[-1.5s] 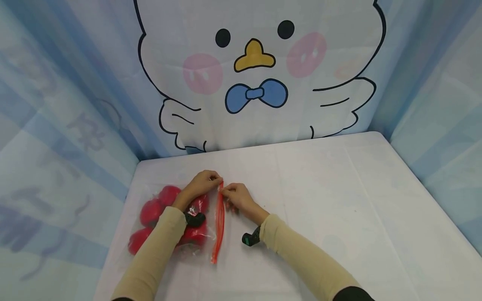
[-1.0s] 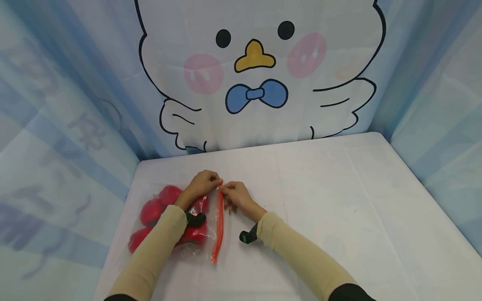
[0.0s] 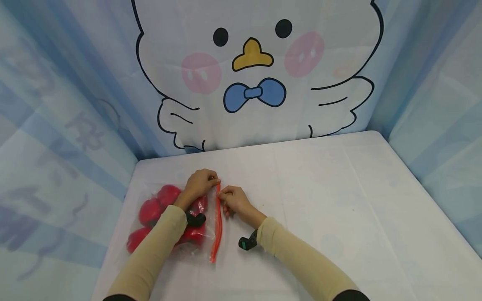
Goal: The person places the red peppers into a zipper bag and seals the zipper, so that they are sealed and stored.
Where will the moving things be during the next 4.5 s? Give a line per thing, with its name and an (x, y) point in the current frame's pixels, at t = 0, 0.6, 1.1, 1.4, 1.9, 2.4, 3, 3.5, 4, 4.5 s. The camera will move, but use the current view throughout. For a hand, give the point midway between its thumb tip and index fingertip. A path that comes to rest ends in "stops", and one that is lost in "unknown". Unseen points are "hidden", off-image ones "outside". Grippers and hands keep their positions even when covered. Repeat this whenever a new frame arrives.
left hand: (221, 182) (220, 182) (219, 182) (218, 181) (218, 181) (218, 181) (225, 188) (221, 197) stops
right hand: (219, 196) (219, 201) (217, 205) (217, 207) (217, 209) stops

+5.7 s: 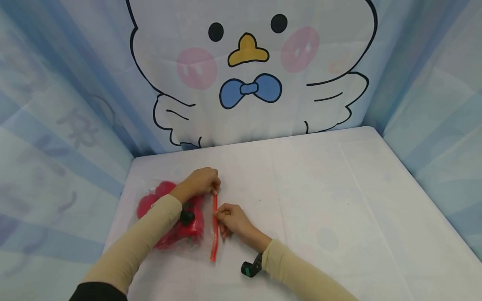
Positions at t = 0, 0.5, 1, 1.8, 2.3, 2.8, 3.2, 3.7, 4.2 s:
left hand: (217, 194) (217, 194) (217, 194) (219, 193) (218, 191) (218, 192) (220, 196) (222, 209) (222, 220)
right hand: (216, 215) (216, 220) (216, 223) (218, 225) (218, 232) stops

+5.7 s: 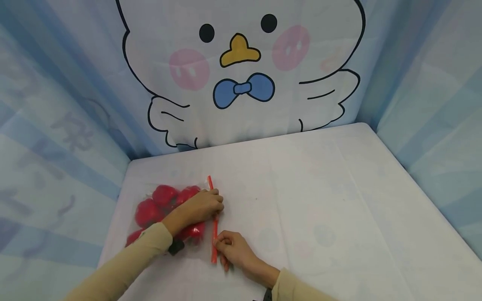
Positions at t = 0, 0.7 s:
right hand: (215, 244) (216, 255)

